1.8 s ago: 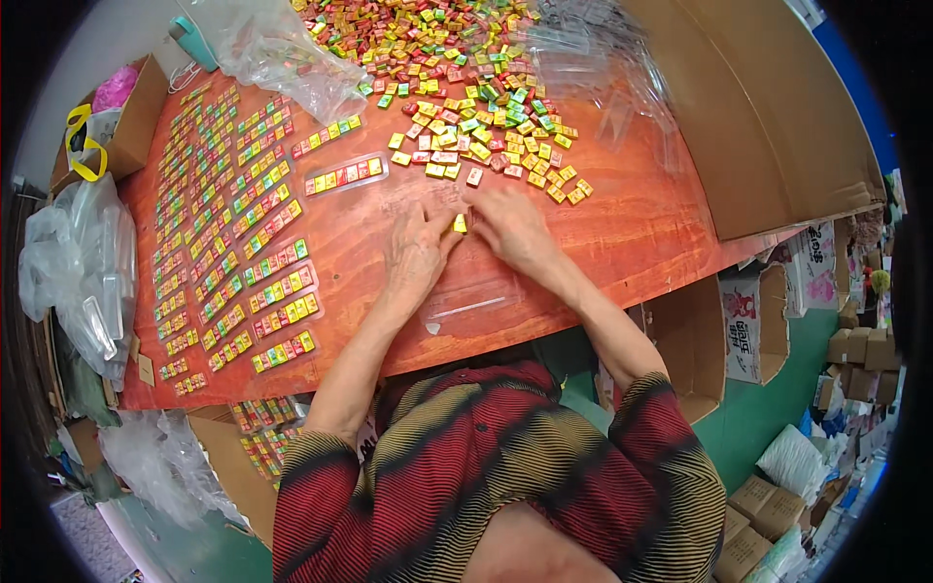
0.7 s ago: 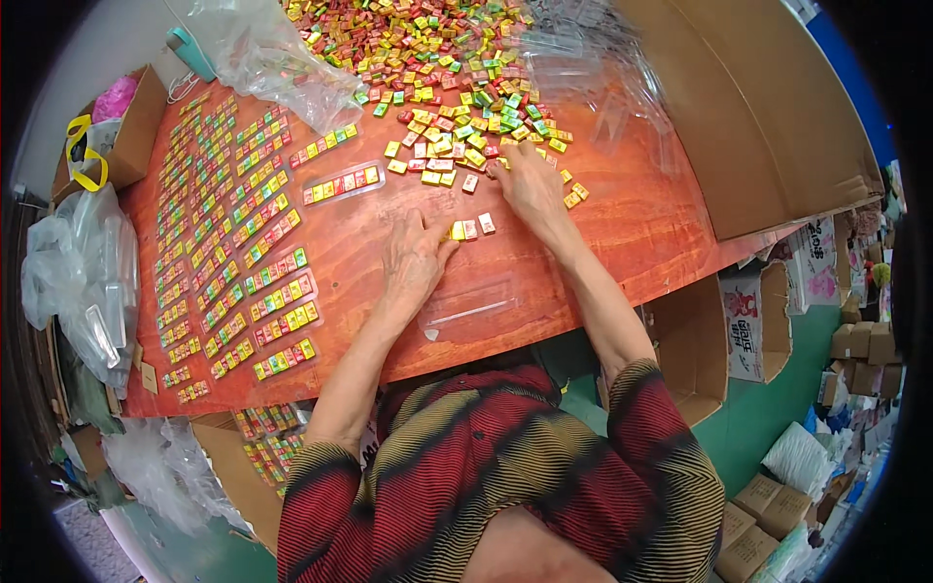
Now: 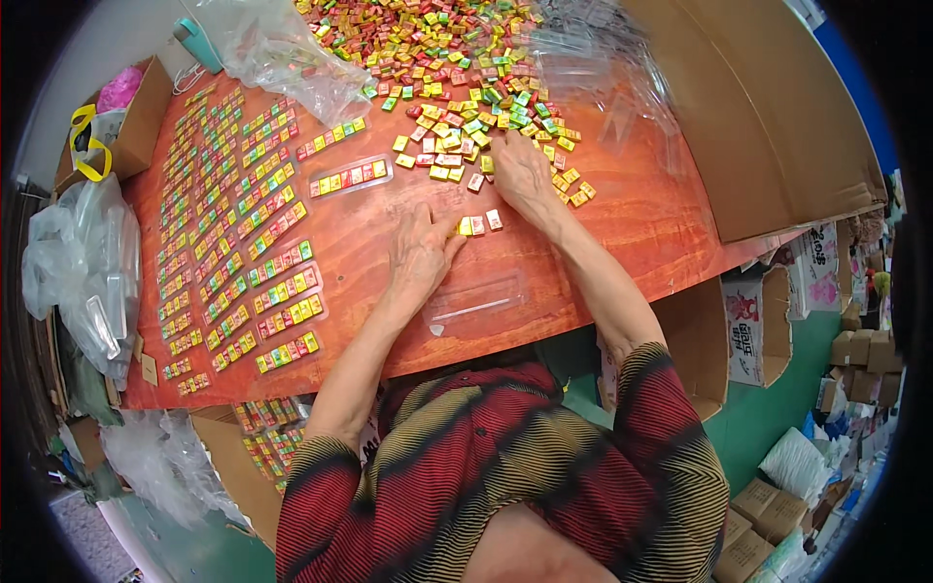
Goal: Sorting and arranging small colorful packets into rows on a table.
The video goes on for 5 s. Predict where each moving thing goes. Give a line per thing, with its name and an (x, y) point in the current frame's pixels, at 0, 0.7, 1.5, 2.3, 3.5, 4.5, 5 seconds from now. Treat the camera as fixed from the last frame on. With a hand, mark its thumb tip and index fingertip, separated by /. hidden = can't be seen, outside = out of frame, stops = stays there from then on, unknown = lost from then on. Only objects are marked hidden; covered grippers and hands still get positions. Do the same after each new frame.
clear plastic tray: (475, 300) (475, 300) (475, 300) (475, 301) (346, 189) stops
yellow packet: (465, 226) (463, 228) (467, 232) (477, 297) hidden hidden hidden
left hand: (463, 242)/(462, 215) (463, 243)/(463, 218) (465, 248)/(467, 218) (482, 340)/(463, 287) (485, 252)/(471, 206) (521, 269)/(521, 224) (554, 310)/(564, 277)
right hand: (504, 157)/(504, 154) (507, 228)/(484, 201) (488, 240)/(488, 224) (492, 346)/(496, 283) (539, 192)/(559, 164) (654, 158)/(671, 146) (602, 237)/(605, 224)

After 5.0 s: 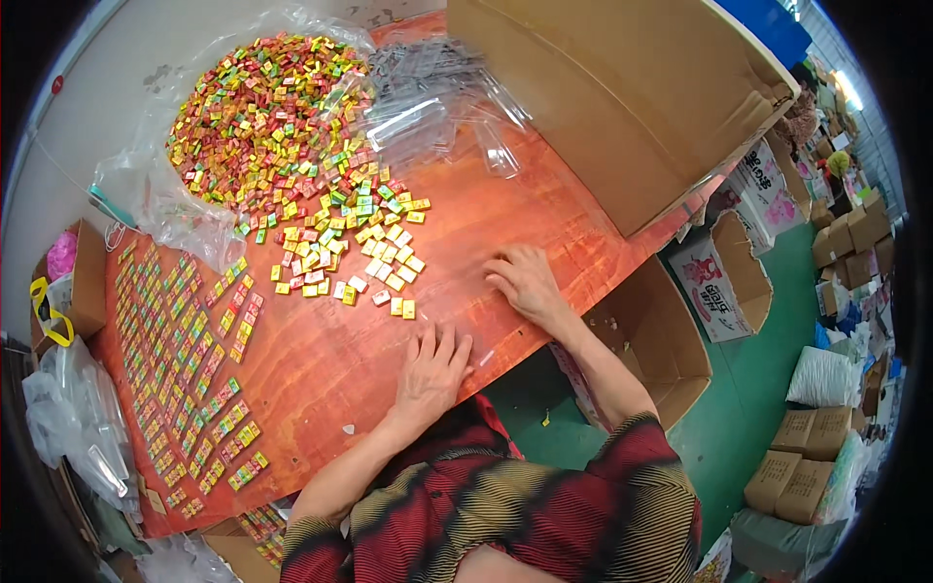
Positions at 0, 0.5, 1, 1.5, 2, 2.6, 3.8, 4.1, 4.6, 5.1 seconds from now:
clear plastic tray: (455, 354) (379, 385) (353, 397) (343, 403) (352, 412) (355, 375) stops
clear plastic tray: hidden (425, 345) (387, 370) (397, 364) stops
clear plastic tray: hidden (484, 269) (484, 269) (490, 268) (492, 287) (519, 275) stops
yellow packet: hidden hidden hidden hidden hidden hidden (336, 304) (336, 304) (359, 295) (357, 302)
left hand: (471, 368)/(468, 335) (413, 407)/(408, 391) (386, 408)/(378, 396) (403, 397)/(390, 372) (419, 376)/(406, 349) (348, 319)/(330, 291) (332, 331)/(325, 318) (326, 342)/(318, 325) (361, 331)/(342, 318) (347, 338)/(338, 314)
right hand: (496, 279)/(494, 266) (458, 350)/(454, 339) (437, 367)/(436, 363) (486, 295)/(478, 284) (478, 302)/(469, 277) (422, 291)/(417, 274) (357, 313)/(364, 302) (352, 308)/(346, 299) (369, 294)/(370, 288) (367, 310)/(360, 292)

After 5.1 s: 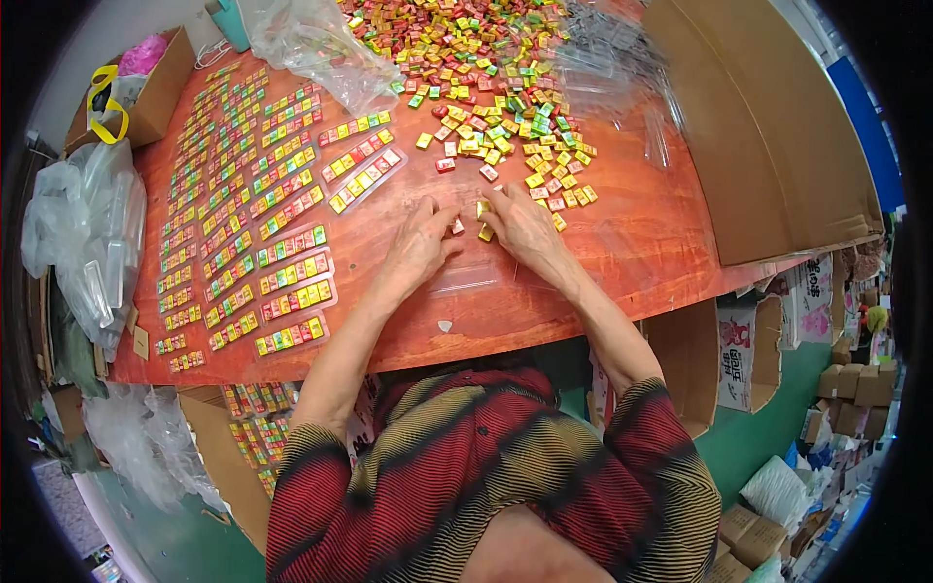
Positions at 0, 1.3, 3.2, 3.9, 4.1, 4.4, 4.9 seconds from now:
yellow packet: (483, 210) (476, 225) stops
yellow packet: (485, 233) (463, 225) (464, 226) (464, 229) (462, 228) (460, 227) (455, 225)
green packet: hidden hidden hidden hidden hidden (503, 181) (480, 223)
left hand: (456, 239)/(458, 213) (464, 244)/(464, 204) (473, 240)/(472, 214) (472, 245)/(471, 215) (475, 245)/(476, 217) (480, 241)/(480, 217) (460, 239)/(457, 217)
right hand: (489, 222)/(490, 201) (475, 202)/(469, 192) (553, 224)/(554, 209) (493, 137)/(497, 130) (490, 136)/(493, 129) (504, 190)/(502, 166) (487, 235)/(484, 211)

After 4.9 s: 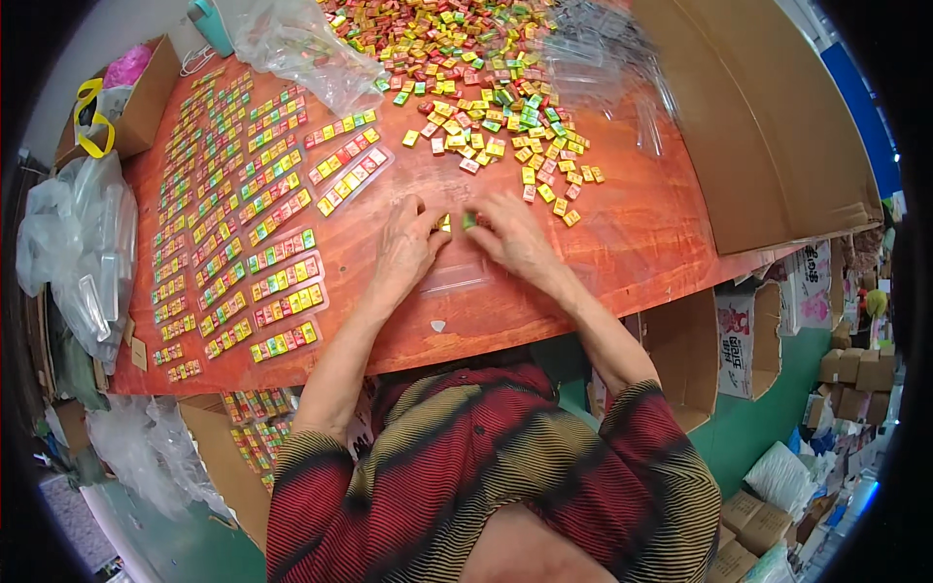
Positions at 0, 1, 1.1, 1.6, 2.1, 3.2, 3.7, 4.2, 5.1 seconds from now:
clear plastic tray: (449, 277) (449, 277) (449, 277) (449, 277) (449, 277) (447, 281) (441, 279) (443, 273) (430, 268)
yellow packet: (469, 222) (469, 221) (469, 223) (461, 224) (460, 222) (444, 277) (436, 276) (440, 272) (427, 270)
yellow packet: (445, 223) (447, 222) (447, 225) (447, 223) hidden (432, 280) hidden hidden hidden
red packet: (482, 220) (482, 219) (483, 222) (472, 223) hidden (457, 275) (451, 274) (452, 269) hidden
green packet: (469, 220) (490, 219) (493, 223) (488, 222) hidden (468, 275) (462, 272) (462, 268) hidden
left hand: (450, 237)/(447, 215) (454, 237)/(452, 212) (454, 237)/(452, 212) (453, 240)/(449, 209) (460, 237)/(456, 211) (442, 295)/(434, 261) (441, 313)/(424, 271) (453, 314)/(434, 267) (438, 301)/(416, 260)
right hand: (477, 232)/(473, 208) (500, 218)/(505, 216) (502, 221)/(506, 218) (502, 237)/(500, 204) (473, 233)/(470, 212) (480, 294)/(470, 263) (476, 314)/(474, 269) (467, 311)/(473, 266) (449, 284)/(458, 279)

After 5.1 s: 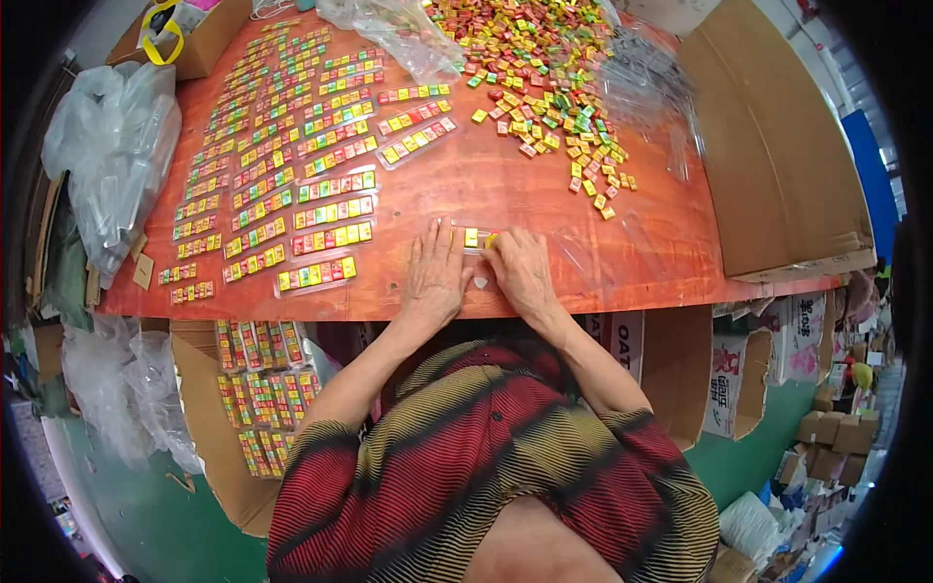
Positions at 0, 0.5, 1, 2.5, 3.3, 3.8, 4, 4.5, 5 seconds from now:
clear plastic tray: (472, 240) (473, 240) (473, 244) (451, 242) (475, 244) (472, 244) (461, 237) (422, 169) (417, 172)
clear plastic tray: (580, 258) (580, 258) (580, 258) (580, 258) (580, 258) (580, 258) (580, 258) (574, 253) (513, 258)
left hand: (472, 274)/(461, 230) (473, 273)/(462, 231) (473, 278)/(462, 234) (447, 277)/(441, 240) (481, 287)/(473, 236) (487, 288)/(469, 233) (482, 278)/(469, 228) (449, 202)/(429, 171) (488, 290)/(486, 248)
right hand: (488, 258)/(498, 254) (482, 244)/(490, 240) (488, 245)/(494, 239) (459, 250)/(462, 233) (493, 285)/(501, 244) (496, 284)/(497, 245) (482, 272)/(481, 233) (563, 272)/(566, 244) (531, 186)/(530, 165)

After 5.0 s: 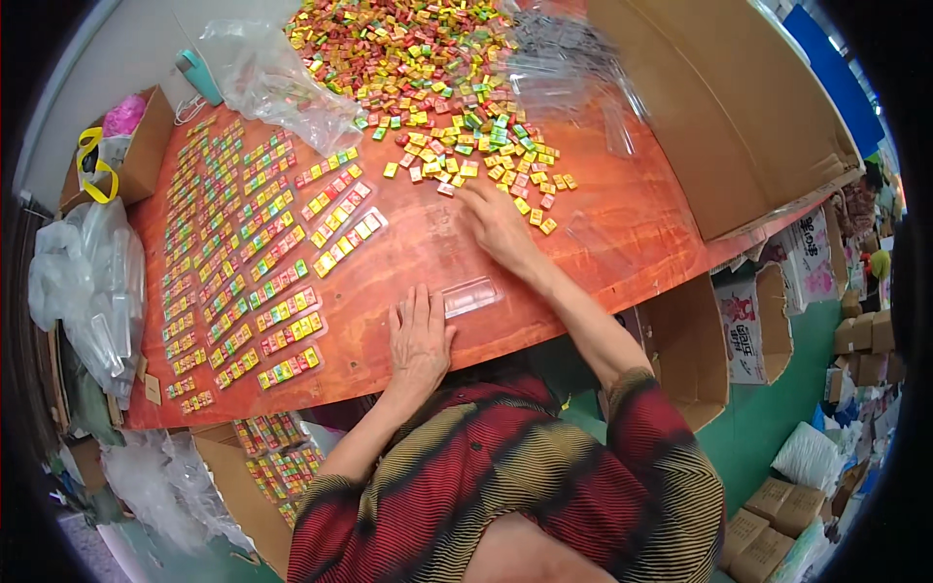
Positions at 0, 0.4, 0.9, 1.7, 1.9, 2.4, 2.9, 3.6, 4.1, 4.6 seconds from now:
yellow packet: (468, 169) (421, 180) (450, 208) (442, 228) (445, 238) (427, 255) (435, 257) (440, 254) hidden hidden
green packet: hidden hidden hidden hidden hidden hidden (469, 224) (466, 241) (464, 253) (457, 255)
left hand: (453, 331)/(437, 293) (448, 315)/(430, 282) (454, 242)/(451, 216) (443, 251)/(438, 227) (451, 247)/(443, 225) (434, 263)/(428, 244) (438, 268)/(436, 249) (447, 269)/(443, 239) (459, 269)/(457, 241) (455, 273)/(454, 248)
right hand: (465, 218)/(456, 197) (433, 206)/(423, 189) (480, 237)/(468, 209) (465, 239)/(459, 223) (463, 229)/(449, 219) (440, 216)/(420, 199) (488, 266)/(485, 254) (467, 259)/(457, 240) (463, 226)/(451, 212) (495, 241)/(489, 223)

